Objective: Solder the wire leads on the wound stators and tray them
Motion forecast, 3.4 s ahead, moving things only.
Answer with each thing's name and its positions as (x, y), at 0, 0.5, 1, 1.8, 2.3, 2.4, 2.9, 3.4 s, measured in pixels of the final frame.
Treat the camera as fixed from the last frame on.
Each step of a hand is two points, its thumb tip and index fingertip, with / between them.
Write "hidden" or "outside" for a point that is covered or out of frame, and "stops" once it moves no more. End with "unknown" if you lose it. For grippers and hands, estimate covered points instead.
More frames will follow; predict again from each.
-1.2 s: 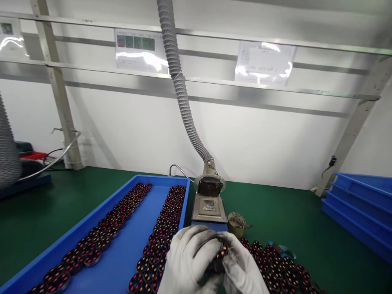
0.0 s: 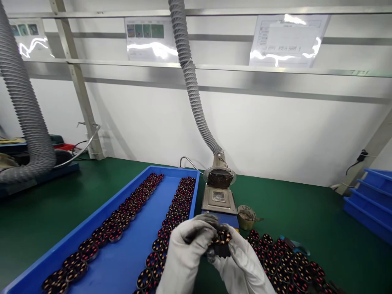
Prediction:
wound stator with wire leads: (222, 242) (226, 237) (226, 242) (228, 241) (231, 243) (226, 243) (221, 247) (217, 246)
left hand: (209, 225)/(211, 229) (203, 222)/(204, 219) (229, 240)/(228, 235) (223, 238)/(221, 214) (219, 230)/(216, 216) (223, 231)/(218, 224) (224, 229)/(220, 221) (217, 223)/(212, 217)
right hand: (230, 239)/(220, 225) (236, 233)/(223, 226) (234, 234)/(225, 228) (224, 250)/(237, 240) (231, 251)/(240, 244) (228, 252)/(235, 246) (222, 257)/(229, 250) (221, 255)/(224, 245)

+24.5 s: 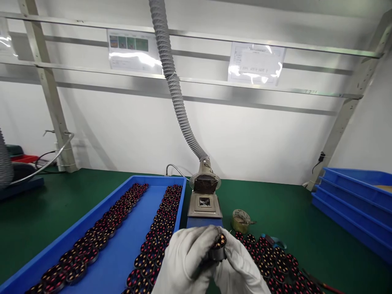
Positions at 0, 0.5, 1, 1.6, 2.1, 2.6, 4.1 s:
wound stator with wire leads: (217, 247) (211, 248) (204, 250) (216, 241) (207, 249) (211, 250) (205, 249)
left hand: (208, 256)/(214, 233) (190, 241)/(195, 238) (182, 237)/(187, 238) (193, 242)/(196, 227) (207, 244)/(207, 242) (211, 248)/(212, 243) (207, 240)/(215, 226)
right hand: (224, 242)/(213, 231) (218, 247)/(206, 234) (215, 250)/(205, 236) (226, 237)/(211, 231) (214, 246)/(205, 241) (215, 241)/(209, 235) (211, 261)/(205, 255)

